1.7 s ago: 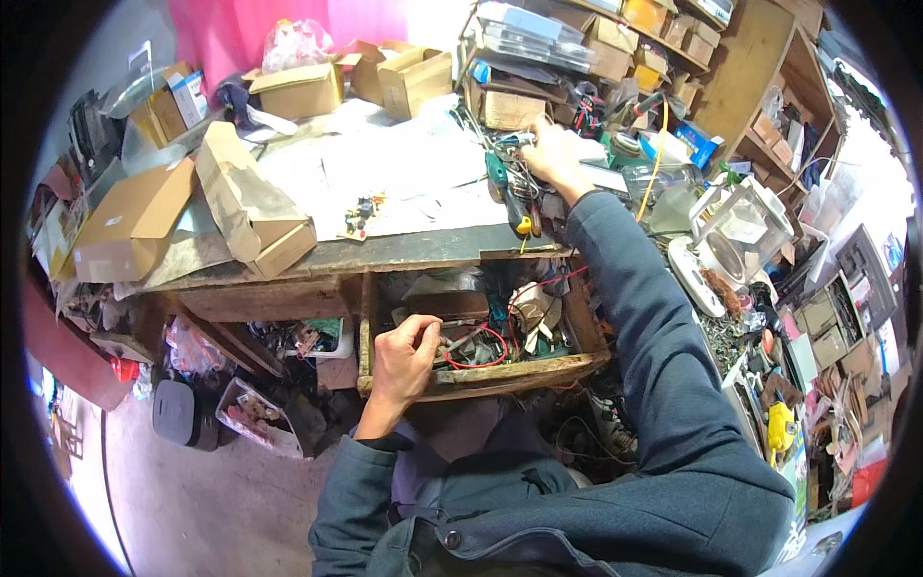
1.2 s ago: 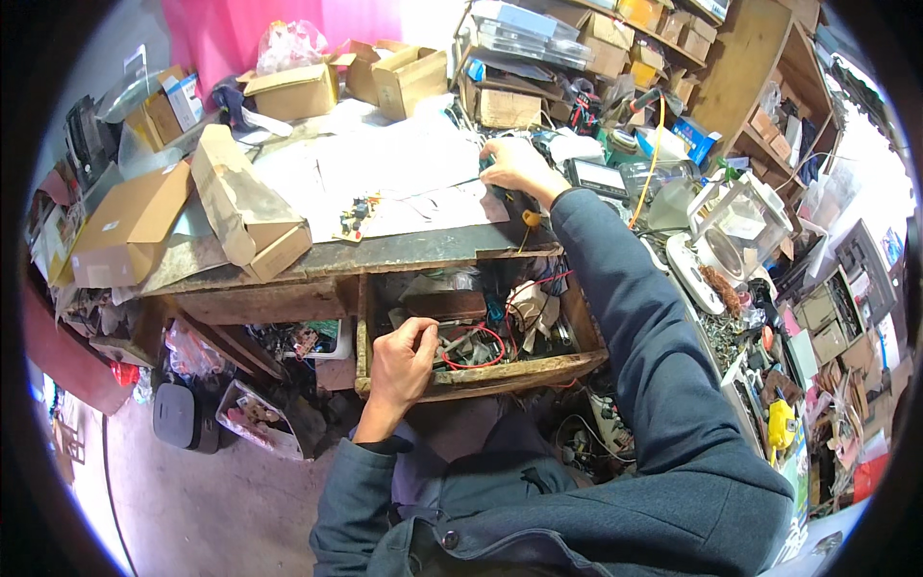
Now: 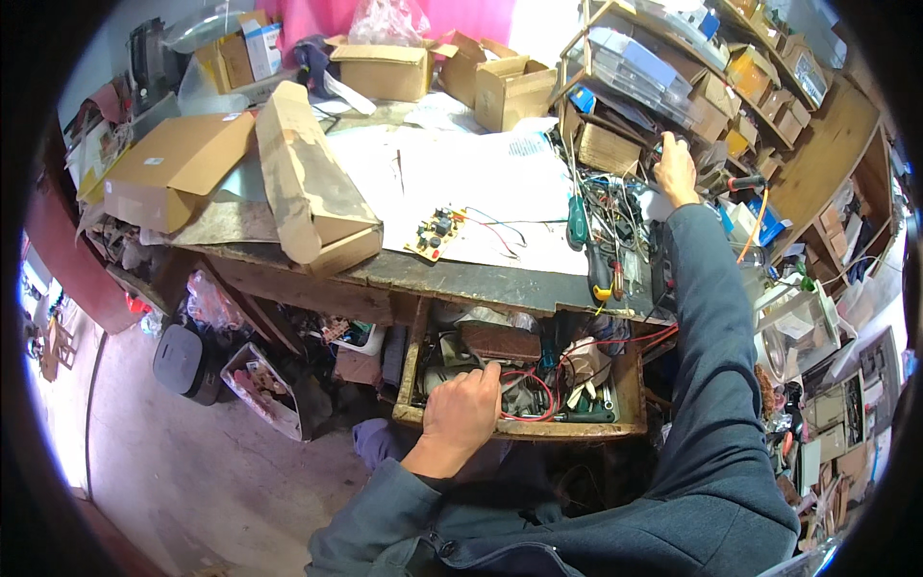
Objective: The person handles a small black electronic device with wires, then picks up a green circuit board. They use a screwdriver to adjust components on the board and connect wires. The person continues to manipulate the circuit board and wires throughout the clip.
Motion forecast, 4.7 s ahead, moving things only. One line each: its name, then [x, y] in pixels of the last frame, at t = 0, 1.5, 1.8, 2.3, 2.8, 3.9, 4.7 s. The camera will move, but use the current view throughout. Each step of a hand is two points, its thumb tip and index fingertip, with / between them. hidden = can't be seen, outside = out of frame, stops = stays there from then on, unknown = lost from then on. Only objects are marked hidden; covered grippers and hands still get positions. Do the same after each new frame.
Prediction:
small black box with red and blue print: [669, 146] [512, 391] [507, 384] [497, 374] [507, 387] [545, 403] [517, 401]
left hand: [493, 384]/[492, 371] [466, 387]/[478, 349] [469, 379]/[470, 343] [483, 376]/[462, 340] [488, 388]/[471, 348] [539, 402]/[536, 354] [523, 353]/[495, 318]
right hand: [665, 160]/[665, 135] [533, 378]/[520, 349] [551, 357]/[526, 337] [532, 386]/[530, 375] [529, 387]/[530, 378] [539, 348]/[496, 348] [509, 347]/[472, 345]

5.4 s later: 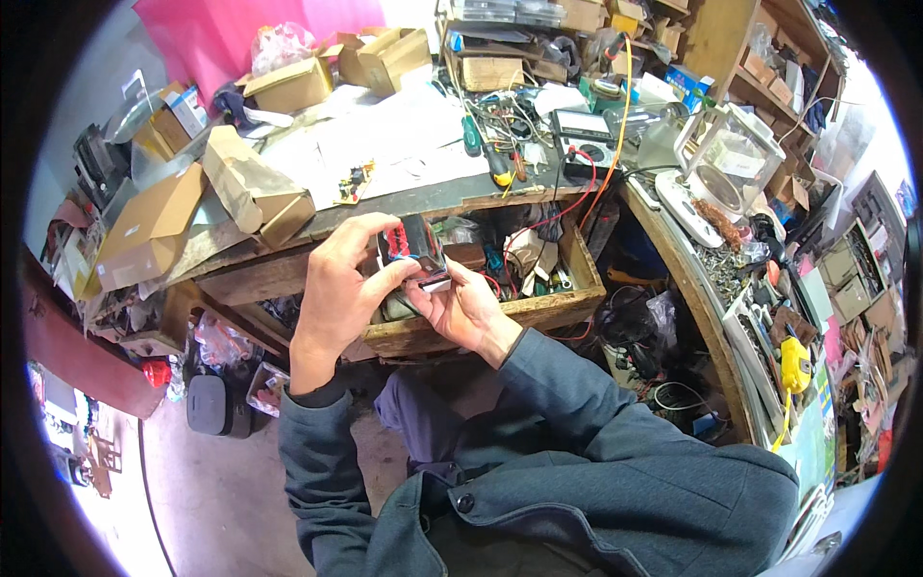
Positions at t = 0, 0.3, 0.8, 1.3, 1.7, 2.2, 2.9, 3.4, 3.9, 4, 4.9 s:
small black box with red and blue print: [411, 251] [403, 254] [398, 255] [397, 264] [403, 273] [420, 277] [431, 220] [432, 171] stops
left hand: [407, 267]/[395, 226] [402, 260]/[391, 214] [354, 237]/[352, 214] [352, 261]/[359, 239] [356, 272]/[377, 250] [446, 301]/[420, 260] [438, 232]/[394, 195] [438, 224]/[406, 172] [422, 237]/[415, 199] [418, 240]/[414, 204] [418, 265]/[412, 263]
right hand: [444, 253]/[415, 254] [436, 260]/[410, 259] [428, 268]/[430, 264] [439, 262]/[441, 252] [442, 266]/[448, 256] [432, 255]/[436, 244] [425, 252]/[436, 185] [441, 185]/[433, 146] [457, 201]/[440, 173] [472, 197]/[463, 171] [479, 252]/[487, 247]

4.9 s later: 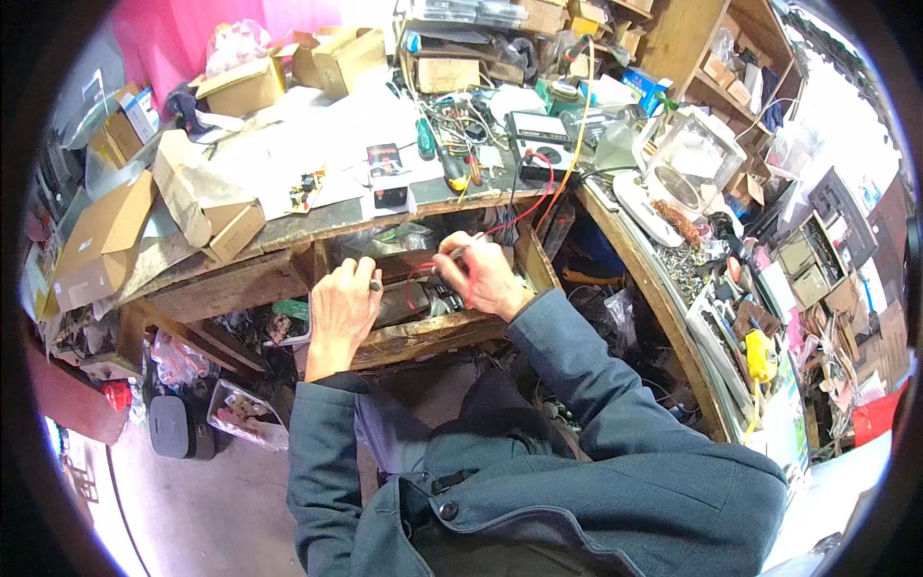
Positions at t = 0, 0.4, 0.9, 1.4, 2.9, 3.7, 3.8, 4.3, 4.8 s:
test probe with red lead: [459, 251] [592, 175] [556, 145] [546, 149] [526, 157] [532, 146] [527, 145] [528, 141] [509, 222]
test probe with black lead: [374, 284] [373, 298] [369, 295] [372, 297] [369, 302] [364, 295] [365, 296] [364, 292] [370, 300]
black analog multimeter: [541, 147] [541, 147] [541, 147] [541, 147] [519, 140] stops
left hand: [374, 275]/[368, 273] [387, 286]/[386, 276] [382, 285]/[382, 276] [385, 289]/[384, 282] [386, 290]/[386, 286] [383, 284]/[385, 279] [383, 285]/[386, 280] [383, 283]/[384, 276] [379, 286]/[378, 267]
right hand: [436, 260]/[445, 254] [589, 166]/[567, 172] [542, 145]/[563, 150] [532, 151]/[560, 159] [522, 160]/[520, 151] [540, 153]/[525, 146] [537, 151]/[523, 146] [535, 146]/[525, 140] [537, 190]/[501, 196]

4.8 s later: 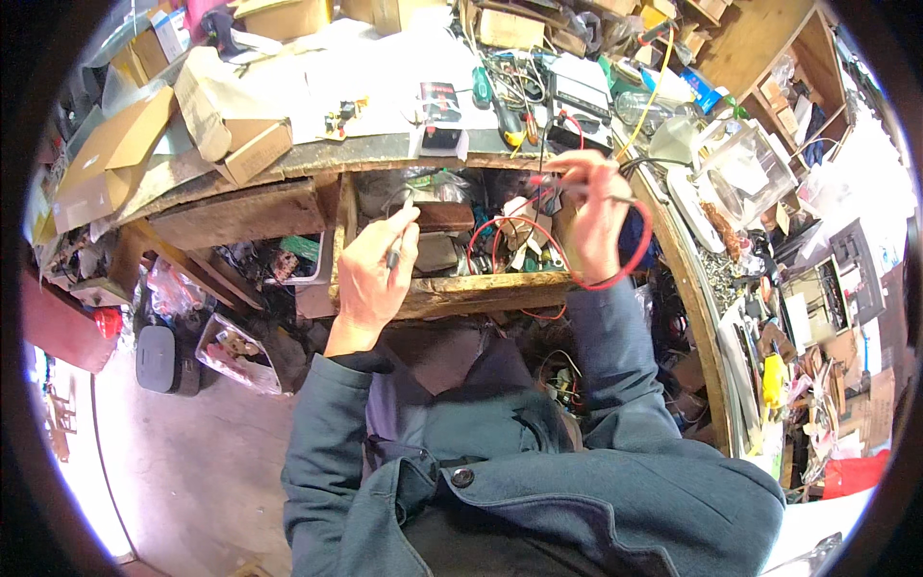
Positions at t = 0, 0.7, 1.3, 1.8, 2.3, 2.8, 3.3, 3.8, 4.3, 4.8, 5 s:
test probe with red lead: [565, 186] [474, 194] [486, 180] [461, 229] [402, 231] [405, 216] [413, 216] [415, 202] stops
test probe with black lead: [397, 245] [420, 246] [385, 212] [382, 250] [455, 235] [490, 179] [482, 216] [500, 193] [503, 188] [495, 189] [496, 188]
left hand: [410, 232]/[411, 211] [439, 233]/[435, 211] [348, 202]/[376, 196] [414, 238]/[423, 221] [403, 256]/[409, 232] [418, 204]/[418, 180] [424, 192]/[427, 170] stops
right hand: [604, 158]/[559, 158] [459, 209]/[452, 182] [472, 185]/[479, 165] [434, 258]/[433, 236] [478, 249]/[456, 233] [495, 211]/[497, 200] [476, 222]/[473, 205] [488, 188]/[483, 173] [491, 174]/[488, 164] [484, 172]/[482, 162] [485, 171]/[481, 161]

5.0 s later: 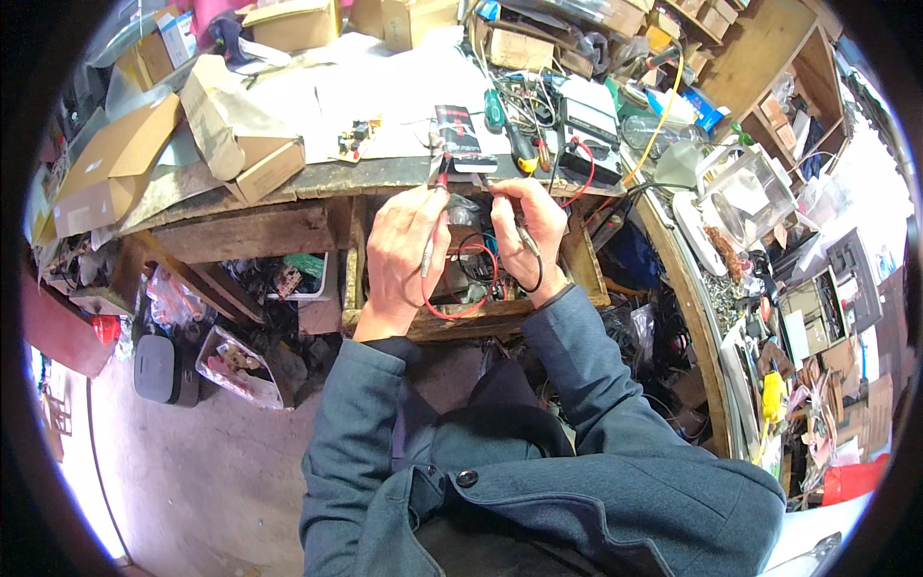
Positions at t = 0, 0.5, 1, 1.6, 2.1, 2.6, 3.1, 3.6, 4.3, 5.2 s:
small black box with red and blue print: [460, 138] [460, 138] [460, 138] [460, 138] [460, 138] [460, 138] [460, 138] [460, 138] [459, 142] [425, 239]
test probe with black lead: [511, 216] [509, 223] [507, 223] [510, 227] [519, 225] [518, 224] [515, 228] [506, 236] hidden hidden
left hand: [440, 220]/[443, 195] [435, 220]/[440, 197] [434, 222]/[438, 197] [433, 222]/[436, 198] [443, 221]/[446, 197] [441, 220]/[443, 196] [438, 221]/[440, 195] [441, 238]/[449, 207] [418, 277]/[423, 246] [441, 270]/[391, 211]
right hand: [499, 199]/[497, 188] [495, 199]/[493, 191] [492, 201]/[492, 193] [491, 202]/[492, 194] [499, 201]/[498, 194] [500, 201]/[498, 194] [494, 202]/[495, 195] [482, 216]/[483, 204] [466, 183]/[461, 137] [432, 216]/[426, 208]

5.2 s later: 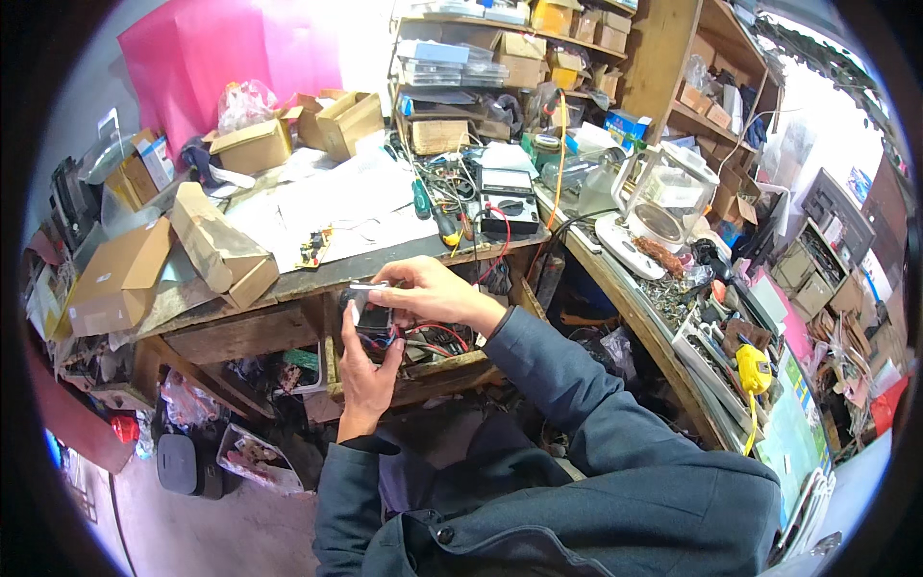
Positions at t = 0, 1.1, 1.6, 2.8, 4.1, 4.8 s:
small black box with red and blue print: [374, 316] [384, 320] [378, 331] [374, 332] [502, 110] [506, 115]
left hand: [398, 339]/[349, 299] [400, 346]/[367, 306] [406, 346]/[366, 307] [403, 348]/[364, 314] [415, 356]/[409, 355] [415, 355]/[410, 357]
right hand: [376, 297]/[374, 292] [391, 296]/[375, 275] [380, 311]/[357, 285] [383, 347]/[365, 306] [501, 116]/[509, 101] [506, 124]/[513, 109]

